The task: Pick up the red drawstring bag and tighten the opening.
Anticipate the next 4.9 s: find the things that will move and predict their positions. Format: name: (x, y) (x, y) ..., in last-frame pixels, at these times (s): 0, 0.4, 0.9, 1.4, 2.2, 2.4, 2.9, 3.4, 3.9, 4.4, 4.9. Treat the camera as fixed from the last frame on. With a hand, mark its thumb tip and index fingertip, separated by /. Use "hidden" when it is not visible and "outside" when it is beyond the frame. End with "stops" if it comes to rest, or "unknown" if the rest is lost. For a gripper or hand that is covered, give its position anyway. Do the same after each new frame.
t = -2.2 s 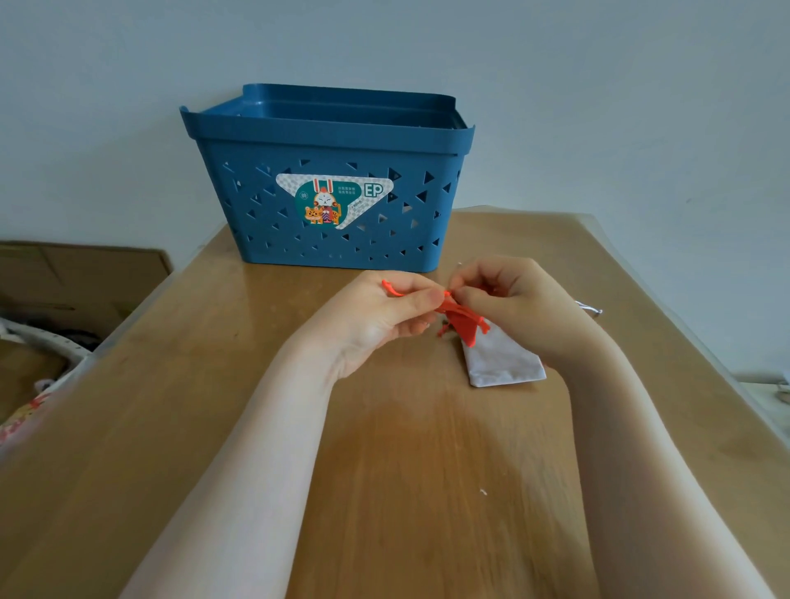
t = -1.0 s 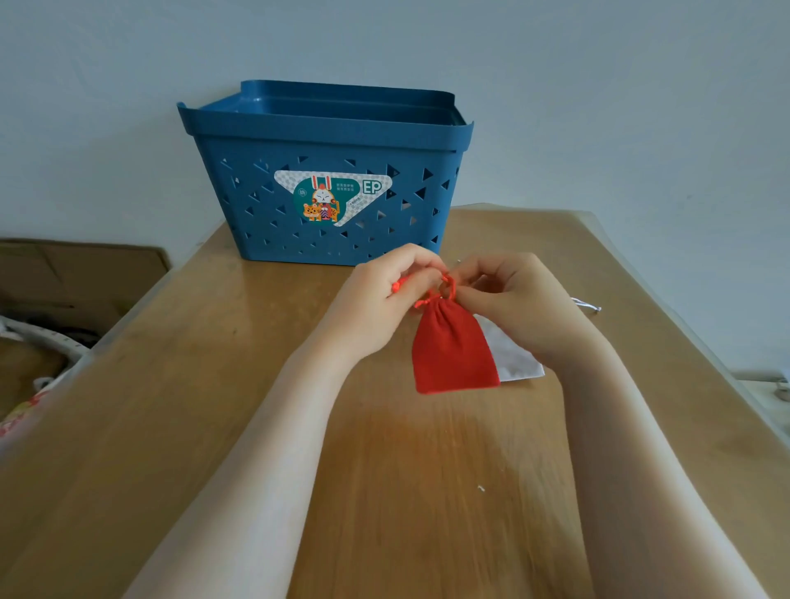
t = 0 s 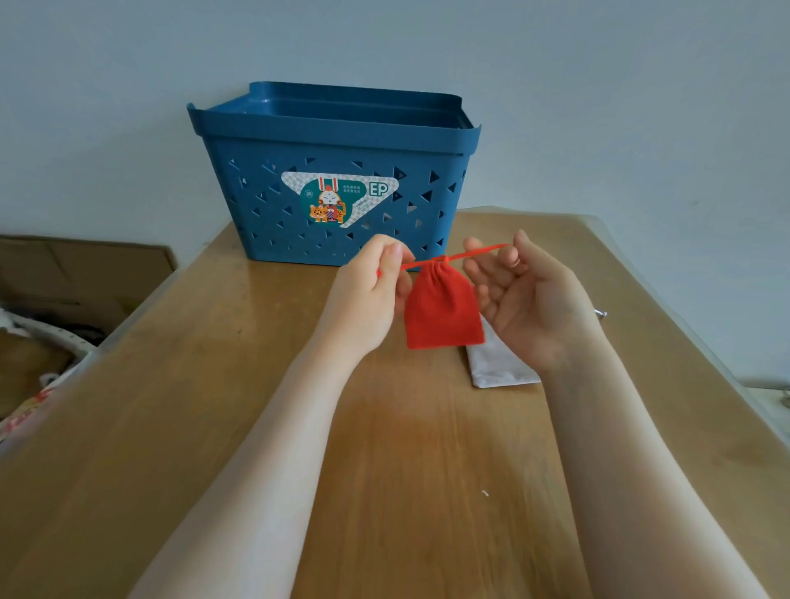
red drawstring bag: (442, 309) (466, 345) (450, 322) (428, 307) (431, 333) (426, 331) (432, 326) (424, 306) (442, 292) (451, 273) (478, 239)
left hand: (394, 239)/(413, 262) (425, 250)/(431, 261) (465, 269)/(474, 273) (410, 232)/(424, 252) (433, 264)/(437, 291) (440, 254)/(450, 276) (439, 249)/(452, 256) (431, 262)/(440, 261) (438, 249)/(448, 244) (442, 252)/(442, 260) (439, 254)/(454, 248)
right hand: (510, 234)/(513, 260) (444, 256)/(433, 283) (465, 244)/(444, 257) (454, 246)/(444, 227) (450, 259)/(441, 240) (453, 253)/(479, 242) (453, 250)/(441, 249) (450, 267)/(442, 270) (452, 256)/(446, 273) (456, 267)/(455, 260) (483, 249)/(504, 235)

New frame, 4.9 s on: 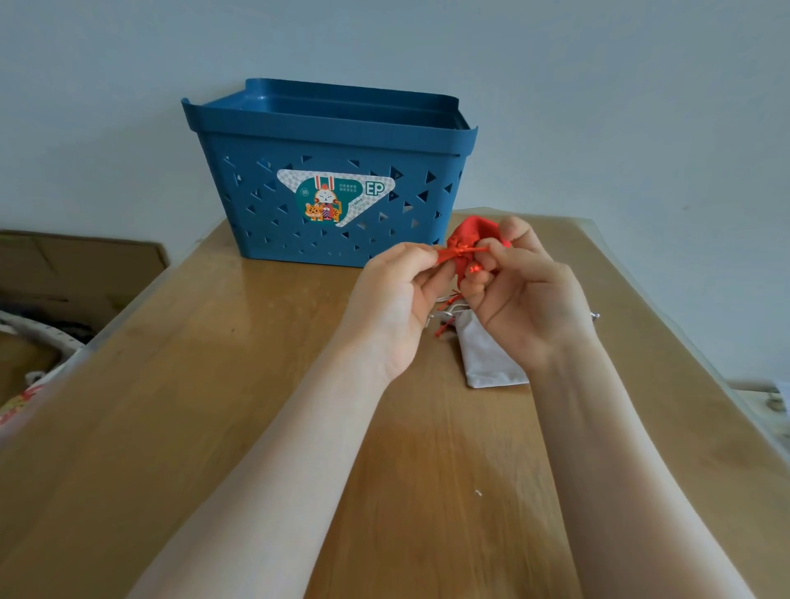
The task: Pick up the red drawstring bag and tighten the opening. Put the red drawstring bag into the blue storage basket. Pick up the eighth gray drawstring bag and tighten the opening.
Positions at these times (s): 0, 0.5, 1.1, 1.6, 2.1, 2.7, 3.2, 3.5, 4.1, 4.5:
red drawstring bag: (474, 240) (444, 264) (444, 297) (507, 304) (444, 231) hidden hidden hidden hidden hidden
gray drawstring bag: (489, 356) (489, 356) (489, 356) (489, 356) (489, 356) (489, 356) (489, 356) (508, 350) (511, 345) (496, 313)
left hand: (435, 254)/(451, 248) (462, 253)/(467, 252) (439, 251)/(456, 256) (481, 287)/(465, 252) (406, 212)/(427, 202) (403, 114)/(404, 128) (437, 209)/(441, 212) (452, 281)/(452, 292) (452, 264)/(444, 236) (413, 226)/(428, 268)
right hand: (480, 250)/(500, 236) (458, 257)/(472, 252) (462, 259)/(483, 259) (502, 227)/(482, 251) (484, 235)/(479, 241) (473, 177)/(468, 184) (472, 284)/(470, 286) (487, 313)/(476, 306) (473, 273)/(471, 277) (451, 274)/(451, 251)

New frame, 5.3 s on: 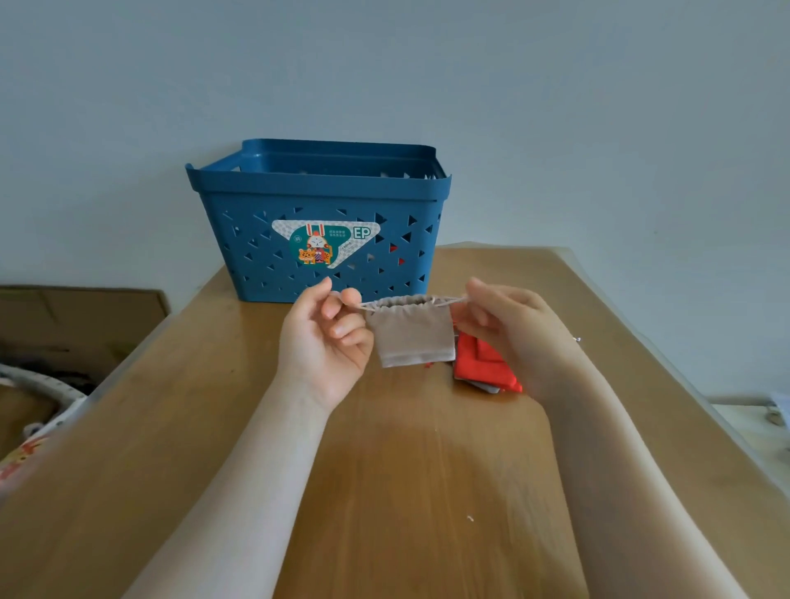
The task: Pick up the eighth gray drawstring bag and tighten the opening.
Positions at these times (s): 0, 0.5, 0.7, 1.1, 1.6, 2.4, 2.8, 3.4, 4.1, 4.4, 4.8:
gray drawstring bag: (412, 332) (423, 320) (417, 378) (397, 396) (448, 372) (461, 380) (447, 366) (428, 370) (442, 385) (419, 380) (414, 377)
left hand: (335, 280)/(327, 313) (321, 286)/(323, 306) (347, 277)/(353, 306) (386, 271)/(412, 292) (438, 315)/(450, 326) (447, 345)/(436, 380) (415, 325)/(426, 364) (420, 325)/(416, 350) (422, 337)/(425, 341) (413, 319)/(422, 311) (420, 316)/(432, 289)
right hand: (466, 279)/(478, 328) (502, 271)/(509, 304) (433, 289)/(431, 329) (390, 328)/(395, 350) (422, 289)/(412, 315) (424, 286)/(433, 333) (433, 336)/(412, 325) (423, 339)/(424, 362) (424, 339)/(430, 348) (424, 324)/(427, 346) (421, 322)/(418, 332)

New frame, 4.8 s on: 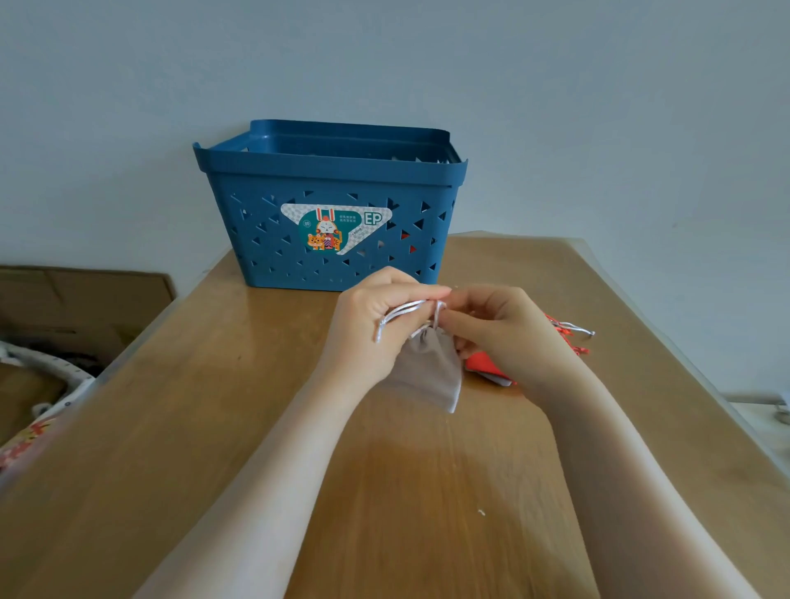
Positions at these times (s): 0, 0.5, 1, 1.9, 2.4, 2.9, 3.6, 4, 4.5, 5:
gray drawstring bag: (427, 368) (456, 342) (437, 354) (447, 369) (446, 375) (448, 385) (438, 361) (434, 366) (431, 355) (460, 367)
left hand: (435, 305)/(448, 278) (412, 268)/(431, 265) (415, 279)/(431, 302) (443, 298)/(451, 312) (437, 311)/(432, 330) (440, 319)/(441, 355) (435, 316)/(439, 327) (428, 307)/(429, 311) (433, 297)/(446, 297) (442, 301)/(434, 319)
right hand: (435, 312)/(433, 322) (489, 266)/(496, 290) (469, 273)/(445, 295) (448, 284)/(429, 293) (447, 289)/(428, 269) (432, 304)/(419, 278) (438, 307)/(424, 304) (447, 310)/(430, 309) (447, 306)/(436, 325) (464, 261)/(450, 296)

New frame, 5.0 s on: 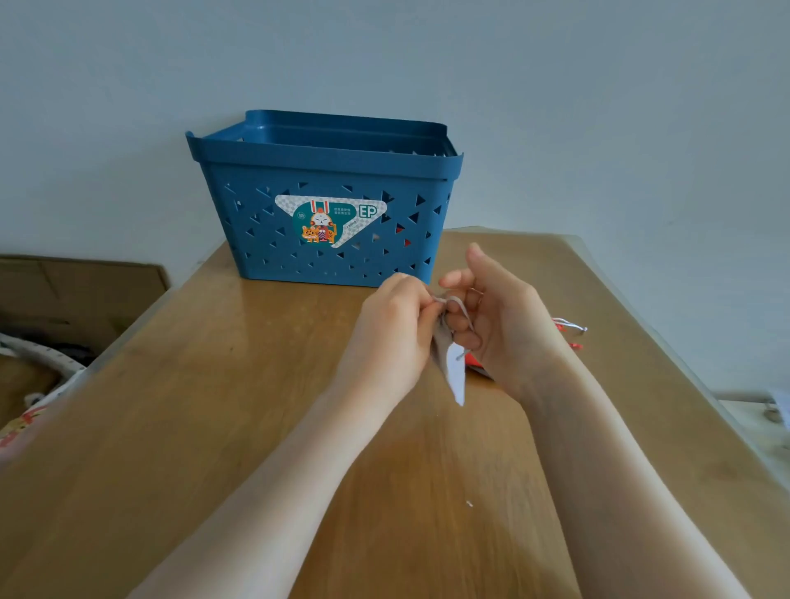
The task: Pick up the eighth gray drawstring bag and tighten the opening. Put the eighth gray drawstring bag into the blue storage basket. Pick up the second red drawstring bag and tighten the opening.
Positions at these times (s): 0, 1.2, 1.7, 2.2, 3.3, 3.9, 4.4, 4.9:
gray drawstring bag: (451, 359) (438, 328) (456, 333) (423, 151) hidden hidden hidden hidden
second red drawstring bag: (487, 342) (487, 342) (487, 342) (487, 342) (501, 323) (490, 319) (421, 334) (411, 322)
left hand: (434, 294)/(426, 312) (430, 276)/(446, 298) (447, 295)/(458, 296) (404, 147)/(409, 101) (445, 278)/(469, 290) (443, 300)/(461, 294) (409, 272)/(431, 276) (362, 262)/(373, 289)
right hand: (456, 254)/(442, 288) (456, 281)/(461, 290) (458, 276)/(458, 290) (470, 195)/(463, 198) (510, 303)/(499, 281) (480, 295)/(495, 282) (422, 305)/(413, 293) (478, 280)/(473, 312)

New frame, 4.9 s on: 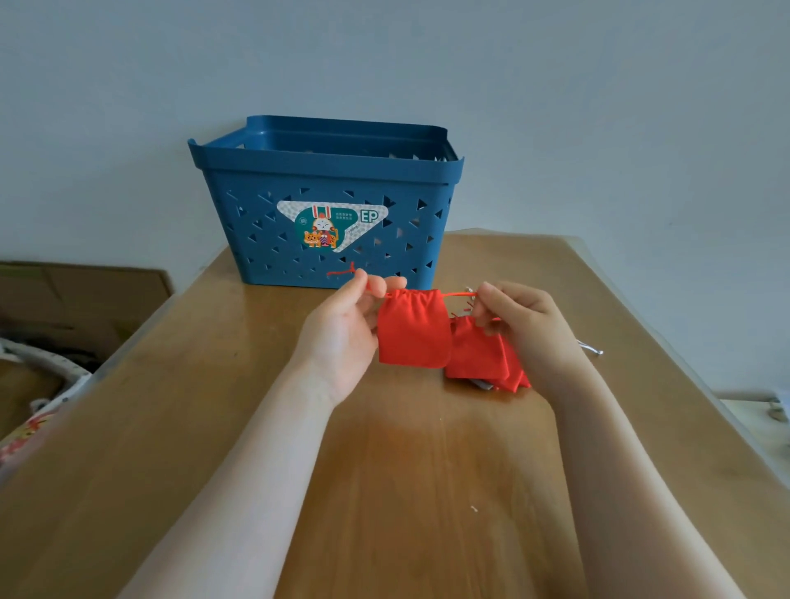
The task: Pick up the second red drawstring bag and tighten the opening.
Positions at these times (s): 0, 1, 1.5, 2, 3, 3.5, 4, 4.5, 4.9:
second red drawstring bag: (413, 329) (462, 353) (447, 341) (451, 332) (424, 344) (419, 333) (452, 328) (413, 347) (416, 347)
left hand: (364, 268)/(375, 295) (447, 331)/(430, 364) (426, 297)/(425, 345) (427, 308)/(436, 328) (407, 294)/(421, 279) (425, 294)/(437, 262) (387, 274)/(374, 320) (411, 278)/(384, 321) (443, 304)/(446, 301)
right hand: (480, 285)/(475, 317) (429, 306)/(445, 347) (443, 310)/(423, 308) (436, 323)/(433, 339) (436, 305)/(424, 325) (438, 303)/(426, 315) (504, 271)/(505, 299) (406, 316)/(408, 338) (437, 284)/(421, 299)

